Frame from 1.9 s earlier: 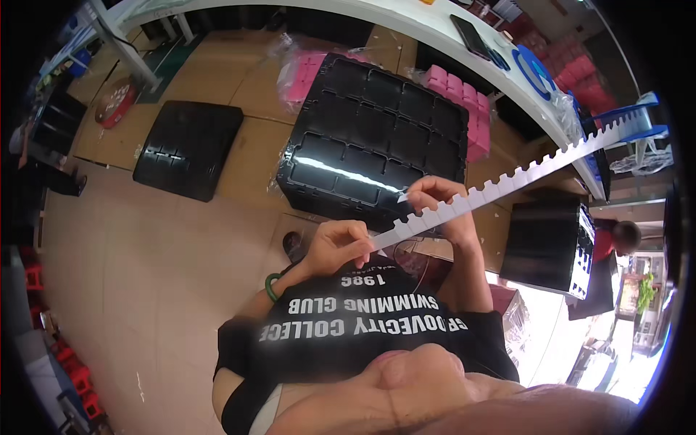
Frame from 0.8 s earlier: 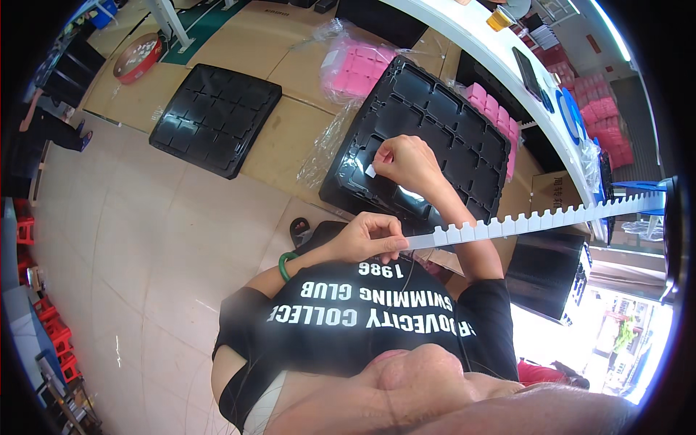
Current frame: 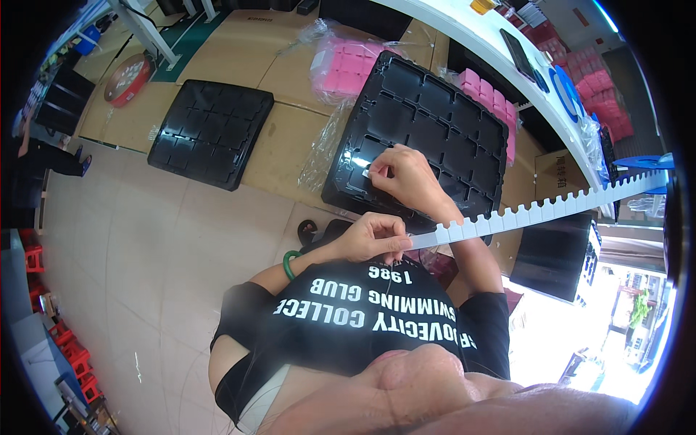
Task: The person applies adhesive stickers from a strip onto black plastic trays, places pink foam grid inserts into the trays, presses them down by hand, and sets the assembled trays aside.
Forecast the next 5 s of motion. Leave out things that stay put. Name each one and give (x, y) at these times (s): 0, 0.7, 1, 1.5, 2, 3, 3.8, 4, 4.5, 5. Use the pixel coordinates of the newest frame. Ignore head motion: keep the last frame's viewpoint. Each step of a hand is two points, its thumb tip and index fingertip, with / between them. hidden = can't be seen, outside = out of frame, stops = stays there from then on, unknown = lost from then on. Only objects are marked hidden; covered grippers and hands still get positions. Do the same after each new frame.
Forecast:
white notched sticker strip: (533, 215) (528, 214) (531, 204) (536, 200) (539, 196) (539, 222) (546, 215) (561, 175) stops
small white sticker: hidden hidden (427, 207) (403, 80) (403, 79) hidden hidden hidden hidden hidden
small white sticker: hidden hidden hidden hidden hidden hidden (496, 206) (506, 160) (481, 135) (480, 137)
left hand: (408, 245)/(400, 249) (394, 240)/(386, 250) (381, 227)/(376, 238) (385, 227)/(376, 235) (391, 220)/(382, 228) (407, 255)/(406, 261) (409, 259)/(422, 255) (409, 267)/(432, 252) (350, 236)/(359, 229) (311, 231)/(318, 223)
right hand: (376, 177)/(378, 172) (443, 237)/(438, 224) (431, 206)/(429, 202) (409, 74)/(411, 73) (406, 74)/(411, 71) (488, 262)/(487, 249) (500, 207)/(497, 207) (513, 162)/(511, 159) (487, 134)/(488, 132) (484, 138)/(484, 135)

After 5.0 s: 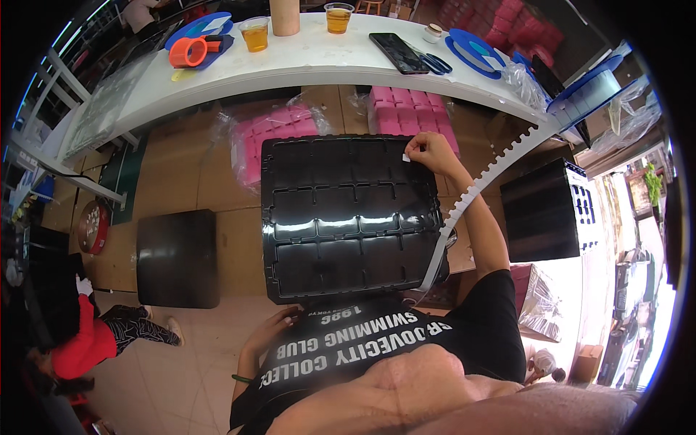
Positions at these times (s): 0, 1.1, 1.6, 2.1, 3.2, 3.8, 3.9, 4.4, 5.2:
pink foam grid insert: hidden (274, 137) (276, 138) (274, 137) (364, 126) (366, 182) (373, 189) (375, 191) (373, 197)
left hand: (291, 320)/(297, 309) (271, 178)/(272, 175) (269, 171)/(269, 171) (244, 130)/(241, 130) (372, 139)/(360, 123) (316, 228)/(323, 216) (319, 233)/(324, 221) (317, 238)/(320, 228) (307, 255)/(315, 244)
right hand: (410, 157)/(410, 153) (537, 256)/(537, 254) (506, 295)/(506, 293) (500, 277)/(500, 277) (429, 120)/(425, 108) (441, 223)/(439, 216) (446, 229)/(443, 221) (443, 239)/(442, 232) (441, 246)/(437, 239)

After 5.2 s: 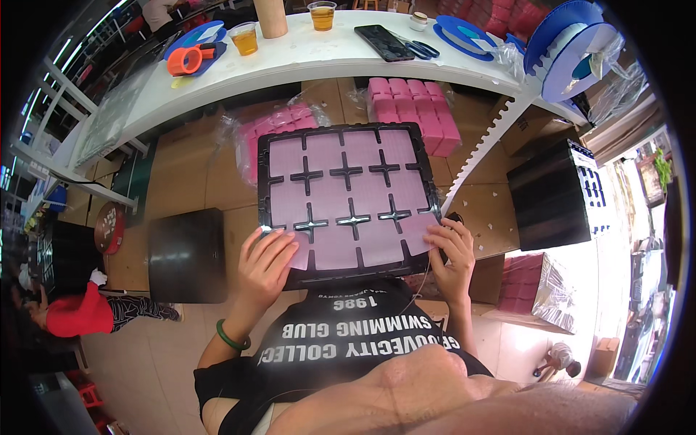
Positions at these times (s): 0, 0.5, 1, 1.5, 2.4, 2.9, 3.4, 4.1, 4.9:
left hand: (286, 257)/(293, 245) (270, 272)/(287, 259) (308, 278)/(323, 258) (294, 281)/(301, 268) (322, 171)/(334, 161) (276, 172)/(287, 161) (285, 159)/(272, 132) (285, 160)/(277, 139) (288, 247)/(284, 231)
right hand: (436, 249)/(430, 241) (437, 260)/(428, 250) (426, 256)/(416, 243) (429, 259)/(420, 253) (406, 157)/(397, 154) (416, 160)/(406, 153) (411, 145)/(410, 128) (403, 145)/(413, 121) (427, 210)/(444, 177)

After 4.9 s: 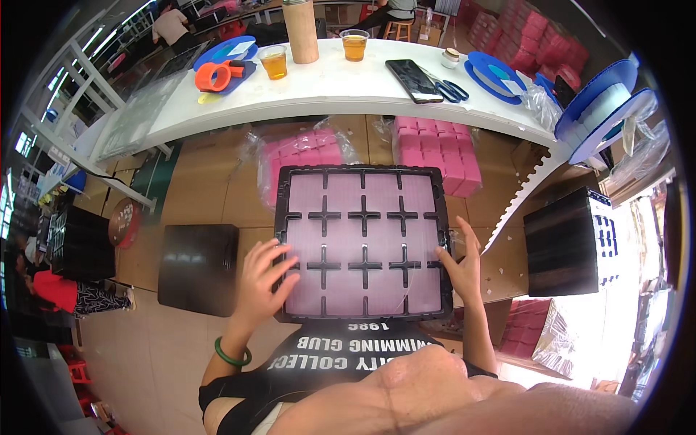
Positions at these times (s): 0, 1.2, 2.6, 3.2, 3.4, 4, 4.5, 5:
black plastic tray: (364, 239) (365, 240) (364, 242) (365, 239) (364, 238) (281, 253) (173, 234) (198, 264)
pink foam grid insert: (364, 239) (365, 240) (366, 239) (368, 238) (369, 236) (293, 249) hidden hidden
left hand: (295, 278)/(293, 262) (317, 317)/(313, 306) (299, 310)/(262, 256) (303, 302)/(272, 251) (303, 293)/(269, 250) (188, 277)/(200, 253) (189, 260)/(185, 250) (239, 283)/(237, 280)
right hand: (438, 252)/(459, 220) (424, 293)/(452, 254) (435, 309)/(460, 242) (437, 294)/(457, 242) (432, 289)/(459, 241) (424, 289)/(446, 244) (426, 281)/(435, 246) (430, 312)/(444, 279)

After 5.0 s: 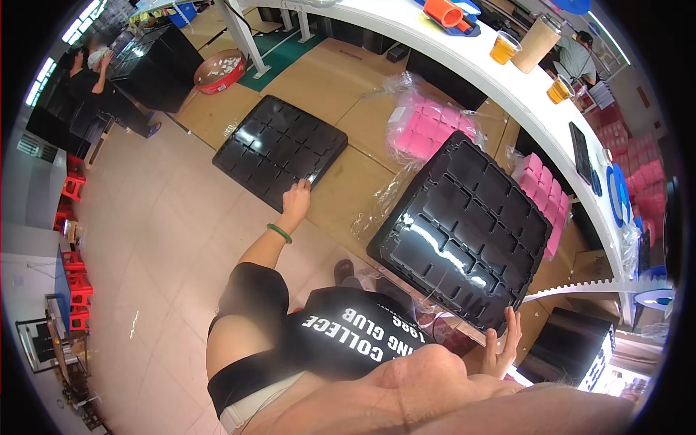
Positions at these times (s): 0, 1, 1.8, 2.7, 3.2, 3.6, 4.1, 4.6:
white notched sticker strip: (577, 287) (571, 284) (562, 314) (561, 336) (559, 335) (564, 329) (559, 318) (568, 301)
small white sticker: hidden hidden (500, 321) (490, 286) (490, 290) (493, 288) hidden hidden
left hand: (307, 193)/(307, 189) (502, 321)/(507, 312) (479, 338)/(479, 337) (475, 350)/(475, 349) (470, 350)/(470, 348) (474, 346)/(474, 343) (471, 330)/(469, 329) (468, 307)/(471, 310)
right hand: (488, 329)/(509, 310) (515, 319)/(514, 307) (504, 323)/(507, 317) (497, 285)/(501, 281) (496, 290)/(501, 286) (498, 287)/(501, 284) (502, 329)/(501, 328) (487, 307)/(484, 297)

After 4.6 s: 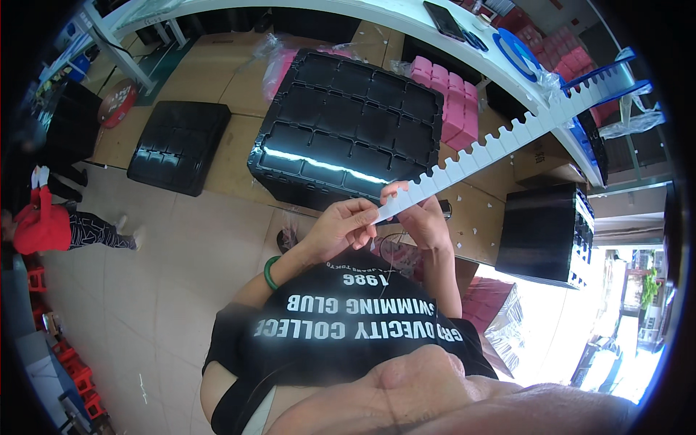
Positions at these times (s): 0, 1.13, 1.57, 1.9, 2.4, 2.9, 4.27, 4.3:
white notched sticker strip: (495, 149) (438, 146) (439, 155) (438, 157) (437, 160) (445, 167) (486, 161) (486, 161)
left hand: (370, 211)/(378, 214) (291, 212)/(293, 214) (295, 215)/(296, 217) (294, 219)/(295, 221) (294, 218)/(293, 218) (303, 218)/(305, 219) (345, 243)/(341, 244) (345, 243)/(341, 245)
right hand: (394, 202)/(386, 193) (299, 155)/(303, 154) (304, 154)/(307, 153) (303, 150)/(307, 150) (339, 169)/(339, 166) (394, 221)/(392, 207) (430, 102)/(432, 102) (430, 103)/(432, 102)

